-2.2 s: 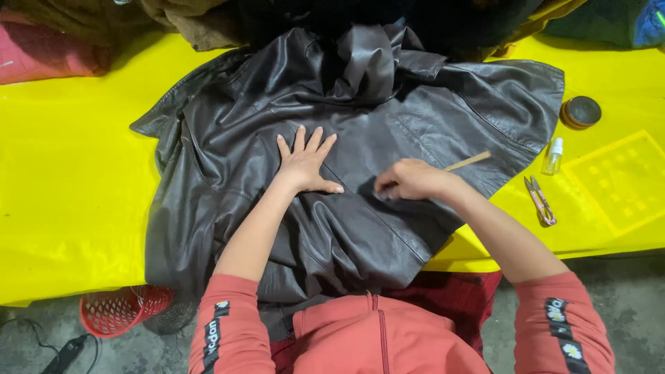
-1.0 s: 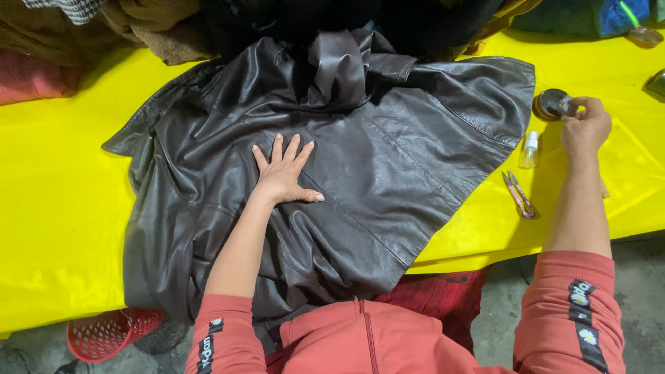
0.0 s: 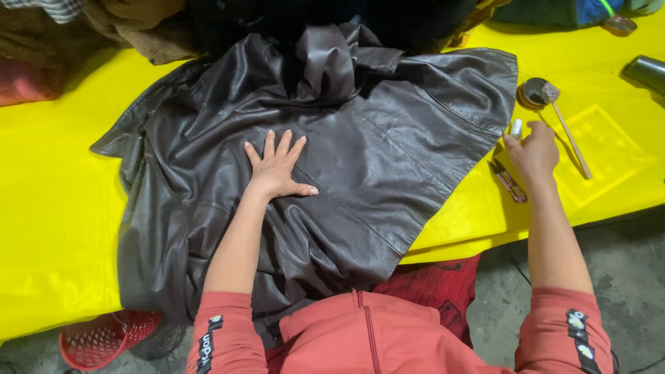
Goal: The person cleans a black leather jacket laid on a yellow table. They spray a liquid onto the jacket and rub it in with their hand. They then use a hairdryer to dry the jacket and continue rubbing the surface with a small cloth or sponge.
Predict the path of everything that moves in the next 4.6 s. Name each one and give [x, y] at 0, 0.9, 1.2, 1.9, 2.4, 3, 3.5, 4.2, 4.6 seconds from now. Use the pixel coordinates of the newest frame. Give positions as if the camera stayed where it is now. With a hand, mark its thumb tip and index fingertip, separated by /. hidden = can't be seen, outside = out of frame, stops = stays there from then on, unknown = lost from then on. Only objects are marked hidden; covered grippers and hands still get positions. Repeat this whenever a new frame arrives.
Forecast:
small clear spray bottle: [514, 133] [349, 129] [354, 116] [376, 111] [350, 148] [344, 125] [312, 125] [356, 132] [372, 123]
left hand: [317, 193]/[302, 138] [314, 196]/[300, 140] [314, 195]/[299, 140] [314, 195]/[291, 136] [309, 187]/[284, 134] [309, 188]/[277, 134] [309, 188]/[276, 132] [310, 187]/[284, 135] [321, 192]/[298, 137]
right hand: [506, 132]/[530, 125] [346, 139]/[339, 113] [350, 127]/[346, 100] [370, 121]/[367, 96] [348, 159]/[335, 140] [341, 136]/[334, 110] [307, 137]/[298, 110] [352, 140]/[348, 118] [365, 131]/[366, 108]

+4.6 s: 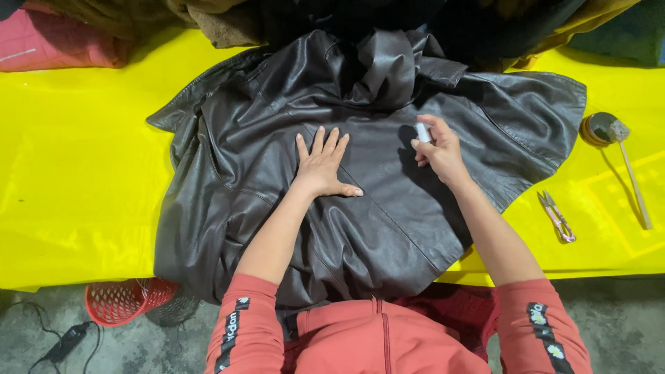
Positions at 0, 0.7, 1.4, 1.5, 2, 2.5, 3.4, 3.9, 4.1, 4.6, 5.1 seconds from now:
small clear spray bottle: [424, 135] [402, 161] [383, 168] [381, 168] [381, 161] [383, 150] [378, 160] [369, 156] [376, 149] stops
right hand: [414, 142]/[419, 118] [395, 169]/[387, 150] [379, 172]/[370, 156] [379, 172]/[370, 160] [383, 165]/[374, 154] [379, 157]/[373, 140] [374, 164]/[365, 154] [369, 160]/[359, 149] [370, 157]/[367, 134] [374, 146]/[377, 123] [369, 155]/[371, 130]

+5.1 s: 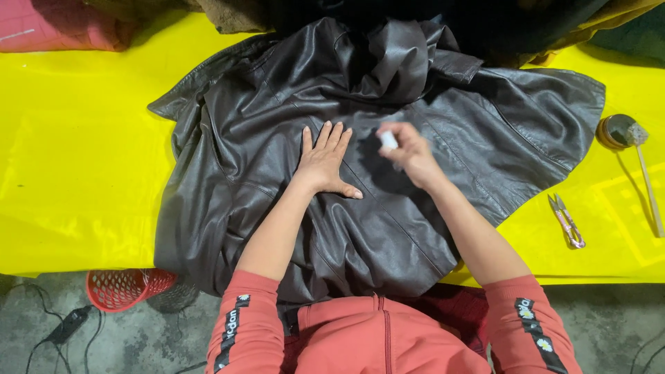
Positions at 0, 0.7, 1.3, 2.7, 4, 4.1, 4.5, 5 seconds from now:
small clear spray bottle: [390, 141] [385, 152] [427, 157] [383, 150] [598, 175] stops
left hand: [362, 199]/[348, 132] [362, 200]/[351, 132] [363, 199]/[353, 133] [358, 194]/[341, 130] [375, 189]/[376, 132] [383, 188]/[384, 131] [368, 186]/[369, 128] [365, 180]/[358, 129]
right hand: [379, 151]/[382, 125] [374, 157]/[371, 139] [419, 163]/[419, 145] [374, 153]/[370, 140] unknown

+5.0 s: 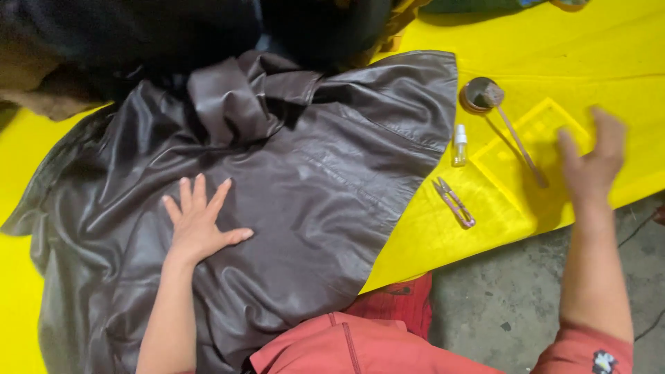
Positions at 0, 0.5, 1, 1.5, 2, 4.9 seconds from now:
pink thread snips: [454, 203] [454, 203] [454, 203] [441, 196] [456, 199] [445, 199]
left hand: [250, 233]/[226, 183] [316, 351]/[330, 286] outside/[331, 302] [280, 305]/[269, 253] [311, 328]/[312, 264] [240, 238]/[206, 202]
right hand: [565, 133]/[589, 118] [355, 240]/[353, 200] [312, 257]/[296, 229] [433, 200]/[439, 179] [444, 195]/[446, 192] unknown

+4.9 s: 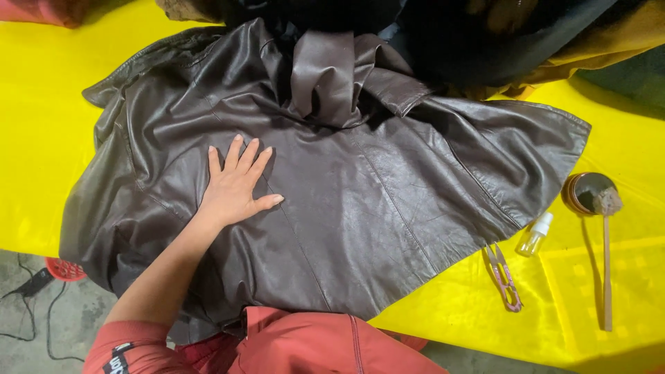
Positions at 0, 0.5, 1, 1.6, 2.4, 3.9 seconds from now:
black and gold hair dryer: hidden hidden [619, 199] [507, 207] [494, 206] [549, 216]
left hand: [281, 199]/[269, 150] [282, 198]/[269, 150] [272, 200]/[264, 154] [280, 211]/[270, 157] [333, 209]/[335, 166] [352, 246]/[374, 211]

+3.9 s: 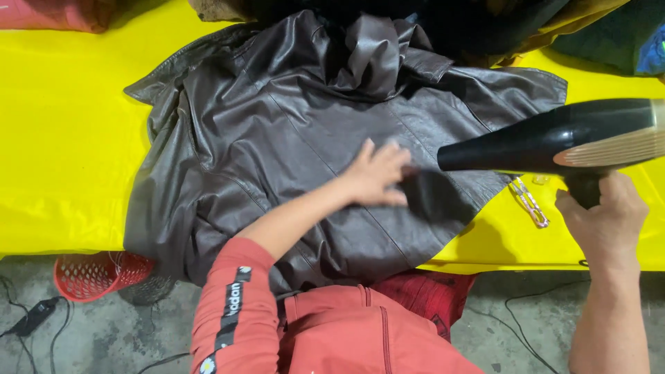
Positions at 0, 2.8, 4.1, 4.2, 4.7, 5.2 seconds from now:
sponge dauber on wooden stick: [595, 142] [595, 142] [426, 172] [423, 169] [426, 160] [419, 151]
black and gold hair dryer: [569, 140] hidden outside stops
left hand: [405, 201]/[416, 170] [338, 183]/[328, 147] [384, 208]/[391, 162] stops
right hand: [561, 190]/[584, 177] [623, 158]/[646, 141] [432, 181]/[423, 162] [428, 179]/[419, 161] [428, 170]/[421, 155] [417, 162]/[411, 152]

